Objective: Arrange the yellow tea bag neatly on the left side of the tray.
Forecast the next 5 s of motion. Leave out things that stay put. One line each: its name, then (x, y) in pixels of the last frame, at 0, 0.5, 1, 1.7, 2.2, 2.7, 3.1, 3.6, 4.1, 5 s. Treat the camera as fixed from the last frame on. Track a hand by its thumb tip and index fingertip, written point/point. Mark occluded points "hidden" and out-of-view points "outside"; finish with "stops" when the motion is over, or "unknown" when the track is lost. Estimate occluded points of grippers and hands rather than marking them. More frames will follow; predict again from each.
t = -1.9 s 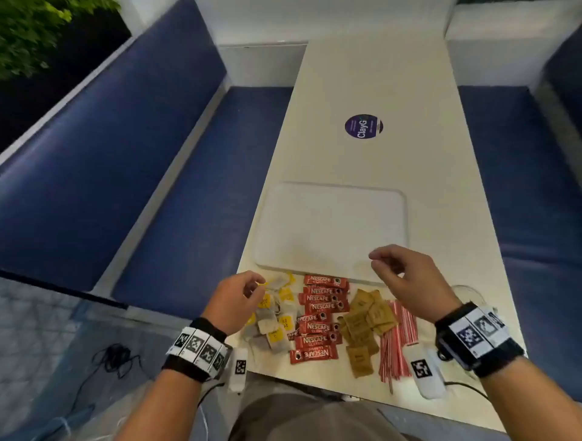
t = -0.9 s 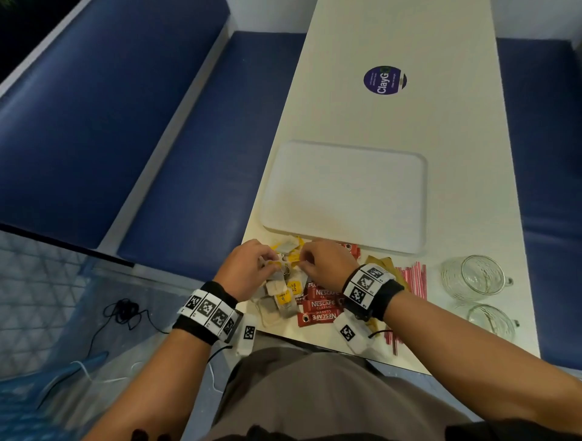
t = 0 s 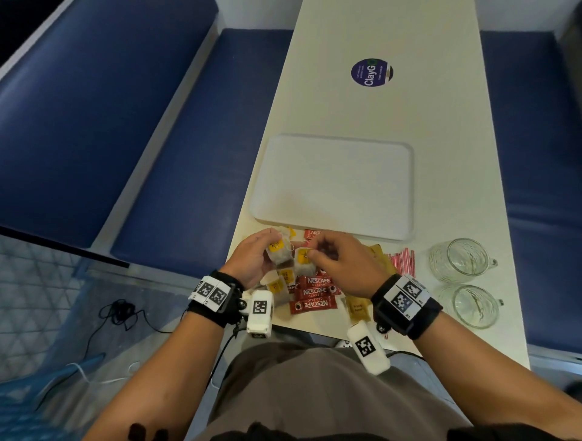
tea bag with yellow tag: (277, 291) (277, 291) (277, 291) (277, 291) (277, 291) (277, 291) (277, 291) (281, 288) (301, 275) (302, 185)
tea bag with yellow tag: hidden hidden hidden (291, 277) (287, 269) (273, 255) (256, 255) (254, 267) (275, 265) (266, 184)
tea bag with yellow tag: hidden hidden hidden (260, 259) (252, 258) (260, 254) (241, 259) (238, 271) (255, 268) (245, 185)
tea bag with yellow tag: (304, 261) (278, 252) (258, 261) (249, 258) hidden hidden hidden hidden hidden hidden
tea bag with yellow tag: (279, 250) (261, 251) (244, 260) hidden hidden hidden hidden hidden hidden hidden
left hand: (282, 236)/(286, 241) (283, 255)/(288, 247) (261, 265)/(263, 259) (265, 262)/(267, 253) (267, 265)/(271, 253) (284, 260)/(282, 246) (261, 264)/(263, 255) (255, 274)/(260, 264) (274, 269)/(275, 260) (262, 180)/(265, 186)
right hand: (310, 253)/(309, 254) (283, 245)/(285, 244) (285, 272)/(283, 253) (291, 266)/(289, 259) (291, 260)/(289, 260) (283, 246)/(274, 239) (277, 276)/(278, 267) (279, 291)/(283, 278) (297, 277)/(300, 275) (307, 185)/(307, 195)

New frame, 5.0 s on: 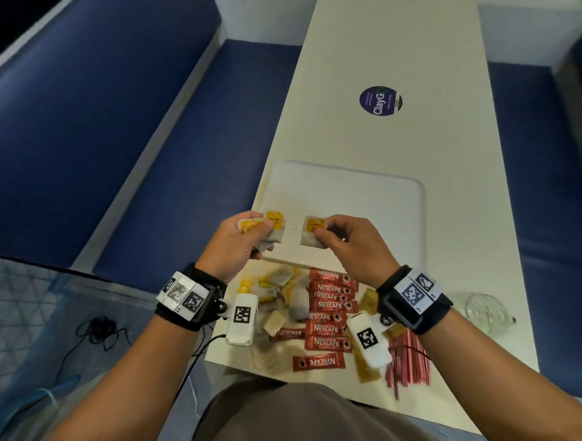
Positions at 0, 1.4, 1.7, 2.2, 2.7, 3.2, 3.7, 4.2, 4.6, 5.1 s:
tea bag with yellow tag: (314, 231) (283, 169) (282, 169) (281, 159) stops
tea bag with yellow tag: (274, 225) (259, 177) (261, 177) (273, 173) (283, 172) (297, 163) (295, 167) (295, 160) stops
tea bag with yellow tag: (250, 225) (242, 178) (242, 177) (253, 172) (269, 175) (272, 174) (272, 176) (277, 176) (288, 178) (301, 168)
left hand: (269, 221)/(271, 226) (256, 177)/(258, 178) (257, 176)/(259, 177) (269, 173)/(267, 175) (276, 183)/(276, 170) (271, 178)/(271, 173) (270, 180)/(271, 176) (273, 179)/(274, 176) (284, 182)/(283, 178) (282, 178)/(282, 177)
right hand: (319, 230)/(318, 241) (284, 167)/(292, 157) (285, 164)/(293, 156) (283, 167)/(283, 178) (287, 175)/(287, 182) (301, 161)/(301, 173) (297, 167)/(304, 165) (294, 168)/(292, 172) (289, 183)/(290, 189) (304, 170)/(304, 178)

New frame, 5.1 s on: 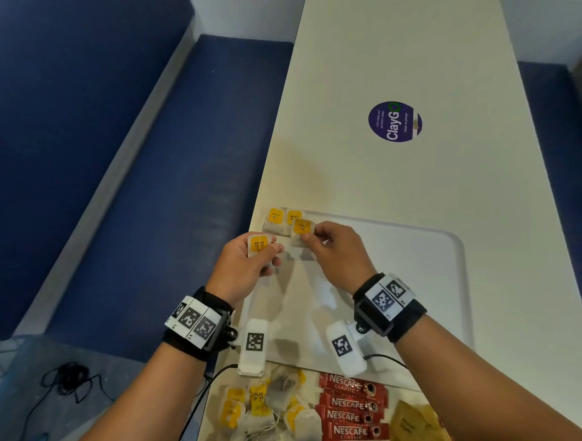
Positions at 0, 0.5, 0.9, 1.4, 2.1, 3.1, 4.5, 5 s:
tea bag with yellow tag: (302, 232) (313, 224) (311, 224) (312, 222) stops
tea bag with yellow tag: (258, 246) (271, 241) (275, 238) (274, 240) (271, 239) (279, 252) (272, 234) (270, 233)
tea bag with yellow tag: hidden hidden hidden hidden hidden (275, 271) (250, 241) (270, 246)
left hand: (276, 244)/(276, 240) (289, 240)/(292, 240) (292, 237)/(296, 236) (290, 240)/(291, 237) (281, 243)/(289, 243) (271, 259)/(283, 253) (246, 243)/(247, 236) (263, 246)/(262, 241)
right hand: (306, 231)/(306, 241) (320, 222)/(330, 243) (316, 223)/(315, 230) (316, 219)/(318, 219) (314, 229)/(304, 227) (284, 252)/(286, 256) (276, 226)/(286, 212) (277, 246)/(276, 253)

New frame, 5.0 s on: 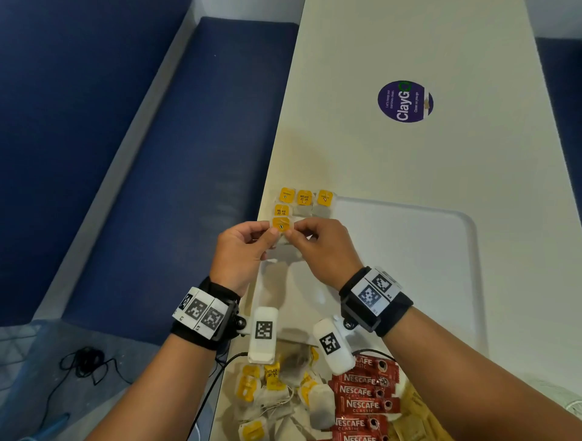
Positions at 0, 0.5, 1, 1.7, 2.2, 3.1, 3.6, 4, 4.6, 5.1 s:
tea bag with yellow tag: (281, 228) (299, 219) stops
tea bag with yellow tag: hidden hidden hidden hidden hidden hidden outside outside outside (310, 418)
tea bag with yellow tag: (319, 404) (319, 404) (319, 404) (319, 404) (319, 404) (319, 404) (310, 394) (315, 400) (307, 373) (280, 341)
white tea bag: hidden hidden hidden hidden hidden (288, 351) (261, 354) (268, 359) (284, 360) (255, 335)
tea bag with yellow tag: (295, 364) (295, 364) (295, 364) (297, 364) (293, 347) hidden hidden hidden hidden hidden
left hand: (274, 228)/(273, 224) (280, 242)/(278, 236) (292, 318)/(290, 303) (298, 376)/(302, 364) (283, 356)/(282, 353) (304, 369)/(311, 345) (268, 369)/(285, 359) (279, 374)/(291, 356) (309, 382)/(311, 354) (278, 340)/(277, 340)
right hand: (289, 228)/(287, 235) (303, 217)/(305, 222) (302, 235)/(311, 233) (310, 392)/(315, 363) (330, 394)/(340, 393) (314, 342)/(310, 365) (307, 398)/(318, 375) (316, 390)/(325, 389) (316, 367)/(318, 367) (302, 393)/(299, 366)

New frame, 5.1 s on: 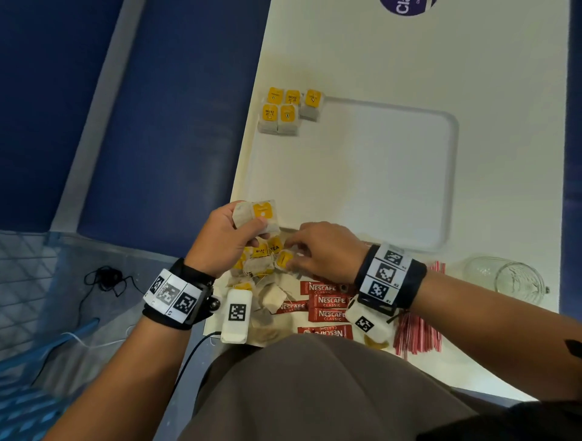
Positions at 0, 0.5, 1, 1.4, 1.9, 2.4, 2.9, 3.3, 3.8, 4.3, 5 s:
tea bag with yellow tag: (285, 261) (296, 263) (312, 206) (317, 132) (307, 121) (305, 120) (303, 114) (306, 107) stops
tea bag with yellow tag: (265, 216) (268, 213) (277, 182) (281, 139) (274, 130) (272, 132) (274, 130) (278, 130) (267, 124) (262, 130) (263, 123)
white tea bag: (243, 214) (246, 212) (253, 181) (259, 139) (257, 130) (255, 134) (256, 132) (257, 134) (229, 132) (234, 137) (265, 132)
tea bag with yellow tag: hidden hidden hidden hidden hidden hidden hidden hidden (232, 137) (237, 141) (260, 136)
left hand: (263, 218)/(263, 220) (267, 214)/(267, 216) (274, 184)/(275, 186) (278, 141)/(280, 139) (274, 133)/(276, 132) (274, 136)/(275, 133) (277, 132)/(276, 130) (278, 134)/(276, 132) (226, 134)/(241, 126) (232, 134)/(247, 129) (270, 133)/(265, 128)
right hand: (284, 262)/(283, 246) (292, 268)/(296, 260) (305, 209)/(312, 207) (316, 133)/(320, 137) (305, 123)/(316, 123) (302, 122)/(312, 111) (300, 109)/(305, 108) (285, 136)/(287, 146) (274, 129)/(280, 141) (266, 131)/(275, 134) (268, 136)/(270, 140)

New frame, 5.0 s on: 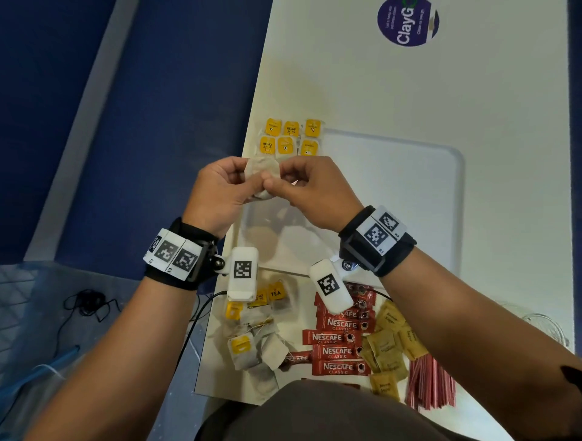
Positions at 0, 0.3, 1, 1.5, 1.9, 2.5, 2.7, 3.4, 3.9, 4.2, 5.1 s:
white tea bag: (264, 173) (283, 175) (284, 169) (285, 171) hidden hidden hidden (286, 168) stops
tea bag with yellow tag: (258, 176) (266, 176) (252, 174) (258, 179) (274, 195) (275, 182) (280, 190) (286, 193) (280, 192) (281, 194) (308, 177)
left hand: (270, 175)/(264, 167) (271, 179)/(274, 168) (252, 170)/(254, 163) (256, 175)/(260, 169) (274, 192)/(281, 188) (266, 177)/(261, 167) (273, 182)/(277, 178) (286, 189)/(293, 183) (279, 189)/(285, 180) (281, 191)/(288, 181) (284, 203)/(282, 192)
right hand: (267, 177)/(269, 179) (290, 180)/(288, 182) (287, 166)/(292, 179) (282, 162)/(297, 164) (285, 153)/(284, 175) (298, 165)/(299, 172) (296, 170)/(296, 170) (302, 184)/(295, 178) (299, 180)/(291, 171) (294, 185)/(286, 178) (311, 171)/(311, 173)

